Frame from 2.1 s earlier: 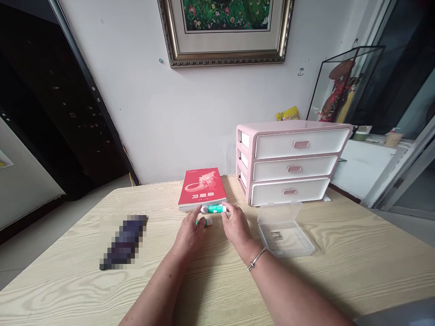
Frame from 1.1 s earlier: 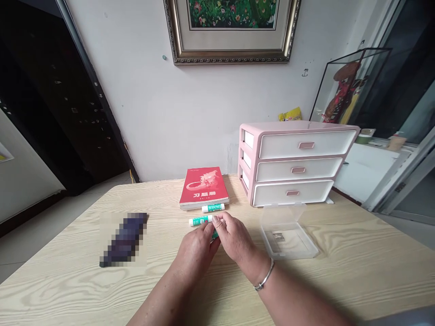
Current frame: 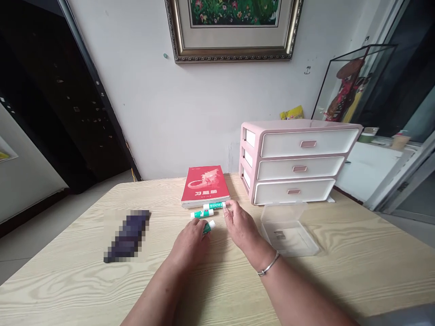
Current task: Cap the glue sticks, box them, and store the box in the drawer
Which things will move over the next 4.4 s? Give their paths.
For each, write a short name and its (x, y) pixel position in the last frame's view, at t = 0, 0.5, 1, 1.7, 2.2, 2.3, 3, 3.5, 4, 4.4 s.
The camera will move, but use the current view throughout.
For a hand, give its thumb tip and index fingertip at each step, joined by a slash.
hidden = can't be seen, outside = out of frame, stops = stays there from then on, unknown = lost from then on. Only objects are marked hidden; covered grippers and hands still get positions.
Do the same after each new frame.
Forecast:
green and white glue stick: (215, 206) (215, 206) (214, 206) (210, 208) (214, 203) (215, 204) (201, 218) (218, 236) (208, 243) (202, 224)
green and white glue stick: (207, 228) (208, 219) (203, 217) (200, 220) (204, 214) stops
white glue stick cap: (206, 206) (206, 206) (205, 206) (204, 207) (207, 200) (207, 200) (202, 214) (215, 211) (227, 209) (236, 207)
left hand: (208, 231)/(209, 228) (208, 224)/(209, 214) (203, 222)/(203, 209) (198, 222)/(204, 213) (201, 220)/(204, 212) (202, 219)/(204, 211) (210, 220)/(210, 216) (217, 241)/(217, 240) (219, 246)/(212, 253) (203, 229)/(202, 228)
right hand: (225, 209)/(223, 204) (222, 222)/(217, 213) (227, 210)/(224, 202) (222, 211)/(219, 207) (223, 208)/(221, 204) (222, 209)/(219, 204) (215, 216)/(209, 220) (221, 220)/(215, 224) (233, 213)/(225, 217) (238, 201)/(236, 199)

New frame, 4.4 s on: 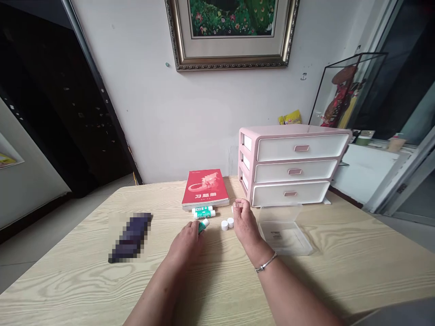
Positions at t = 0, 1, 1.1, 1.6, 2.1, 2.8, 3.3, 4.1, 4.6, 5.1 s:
white glue stick cap: (234, 209) (228, 210) (228, 211) (223, 210) stops
left hand: (203, 231)/(202, 230) (201, 222)/(200, 214) (199, 222)/(197, 212) (195, 222)/(195, 212) (195, 221)/(195, 212) (194, 217)/(195, 213) (197, 214)/(198, 228) (120, 177)/(153, 226) (146, 178)/(163, 221) (139, 181)/(159, 225)
right hand: (236, 204)/(235, 201) (230, 211)/(227, 203) (229, 212)/(226, 204) (216, 220)/(210, 209) (228, 212)/(224, 207) (230, 211)/(226, 206) (220, 212)/(220, 220) (251, 162)/(238, 210) (240, 167)/(231, 207) (242, 171)/(230, 211)

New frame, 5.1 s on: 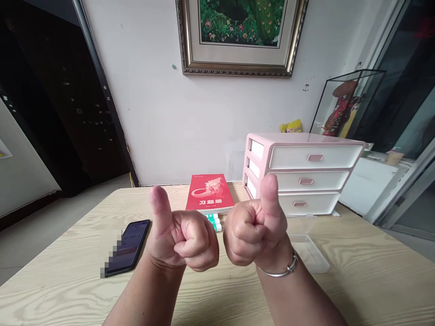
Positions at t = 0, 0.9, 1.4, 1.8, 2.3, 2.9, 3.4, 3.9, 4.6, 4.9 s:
white glue stick cap: (238, 233) (238, 233) (238, 233) (238, 233) (238, 233) (238, 233) (238, 233) (238, 233) (241, 235) (238, 223)
left hand: (154, 187)/(176, 242) (155, 184)/(177, 232) (156, 184)/(177, 232) (159, 184)/(180, 231) (158, 185)/(180, 233) (159, 184)/(180, 231) (182, 183)/(190, 222) (209, 232)/(214, 223) (212, 237)/(212, 230) (212, 234)/(212, 229)
right hand: (265, 180)/(256, 225) (258, 171)/(254, 214) (258, 170)/(255, 212) (258, 171)/(255, 213) (261, 171)/(255, 214) (259, 171)/(255, 213) (240, 174)/(244, 206) (245, 228)/(237, 221) (243, 237)/(238, 231) (238, 223)/(235, 216)

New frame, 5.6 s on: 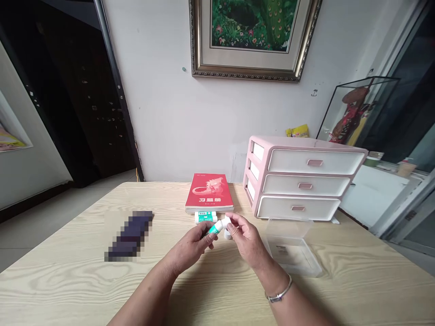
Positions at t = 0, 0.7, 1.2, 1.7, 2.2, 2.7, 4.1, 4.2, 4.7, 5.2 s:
green and white glue stick: (213, 229) (214, 234) (215, 237) (215, 239) (215, 236) (220, 237) (200, 235) (200, 235) (211, 239) (259, 234)
white glue stick cap: (226, 222) (221, 229) (220, 234) (221, 236) (222, 233) (225, 235) hidden hidden (214, 230) (255, 229)
left hand: (216, 233)/(218, 231) (218, 237)/(220, 238) (217, 239)/(217, 249) (217, 241)/(216, 251) (218, 241)/(221, 237) (216, 241)/(222, 237) (203, 222)/(201, 243) (203, 223)/(200, 244) (208, 224)/(215, 240) (208, 224)/(216, 225)
right hand: (229, 224)/(225, 215) (224, 231)/(219, 220) (221, 235)/(217, 226) (221, 235)/(218, 235) (221, 228)/(219, 231) (223, 224)/(222, 235) (226, 224)/(220, 230) (224, 225)/(218, 231) (210, 243)/(208, 230) (257, 240)/(252, 221)

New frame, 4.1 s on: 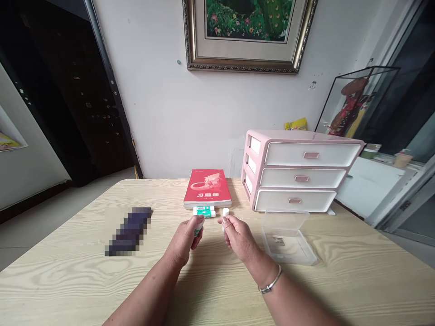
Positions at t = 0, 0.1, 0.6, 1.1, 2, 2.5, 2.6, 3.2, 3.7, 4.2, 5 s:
green and white glue stick: (198, 228) (198, 228) (208, 232) (256, 226) (275, 240) (283, 239) stops
green and white glue stick: (205, 214) (205, 214) (205, 214) (205, 214) (205, 214) (205, 214) (206, 216) (209, 222) (210, 227) (214, 225) (215, 231)
white glue stick cap: hidden hidden (211, 223) (251, 221) (270, 238) stops
white glue stick cap: hidden hidden hidden (225, 228) (225, 228) (226, 227) (227, 227) (228, 227) (229, 212) (222, 218) (221, 227)
left hand: (201, 216)/(199, 236) (201, 217)/(198, 237) (206, 217)/(212, 233) (205, 218)/(214, 218) (205, 220)/(205, 225) (205, 224)/(209, 211) (207, 225)/(209, 212) (206, 226)/(210, 220) (213, 225)/(216, 222) (217, 229)/(218, 233) (219, 233)/(219, 242)
right hand: (223, 217)/(218, 223) (222, 218)/(216, 224) (207, 235)/(206, 224) (253, 232)/(249, 214) (271, 232)/(268, 231) (224, 227)/(222, 220) (224, 227)/(223, 222) (228, 228)/(224, 219) (230, 213)/(226, 202) (226, 221)/(219, 210) (221, 226)/(217, 220)

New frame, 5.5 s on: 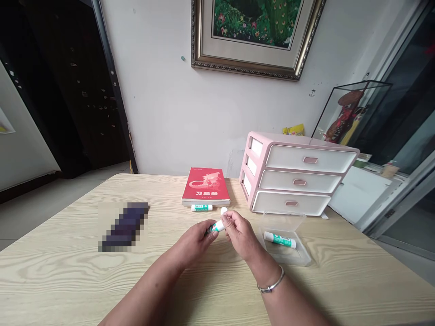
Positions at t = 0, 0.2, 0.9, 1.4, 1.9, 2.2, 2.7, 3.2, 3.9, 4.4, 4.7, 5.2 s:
green and white glue stick: (215, 228) (213, 228) (211, 226) (193, 228) (201, 227) (212, 225) (273, 235) (278, 244) (276, 245) (280, 245) stops
green and white glue stick: (202, 207) (202, 207) (202, 207) (202, 207) (202, 207) (202, 207) (202, 207) (202, 207) (202, 207) (202, 207) (203, 207) (206, 224)
white glue stick cap: (220, 225) (219, 225) (216, 222) (195, 219) (205, 217) (213, 218) (263, 229) (268, 241) stops
left hand: (219, 232)/(218, 236) (217, 231)/(216, 239) (215, 224)/(213, 234) (196, 213)/(196, 231) (202, 212)/(207, 227) (205, 217)/(217, 212) (214, 223)/(217, 217) (213, 225)/(215, 225) (212, 225)/(212, 229) (195, 222)/(198, 207) (199, 222)/(199, 206) (206, 228)/(208, 218)
right hand: (222, 218)/(220, 219) (221, 224)/(217, 219) (230, 212)/(221, 217) (225, 215)/(217, 221) (211, 229)/(209, 221) (211, 229)/(209, 217) (273, 240)/(269, 232) (282, 250)/(276, 240) (275, 239)/(271, 236) (223, 217)/(223, 208) (222, 218)/(221, 209) (221, 218)/(218, 208)

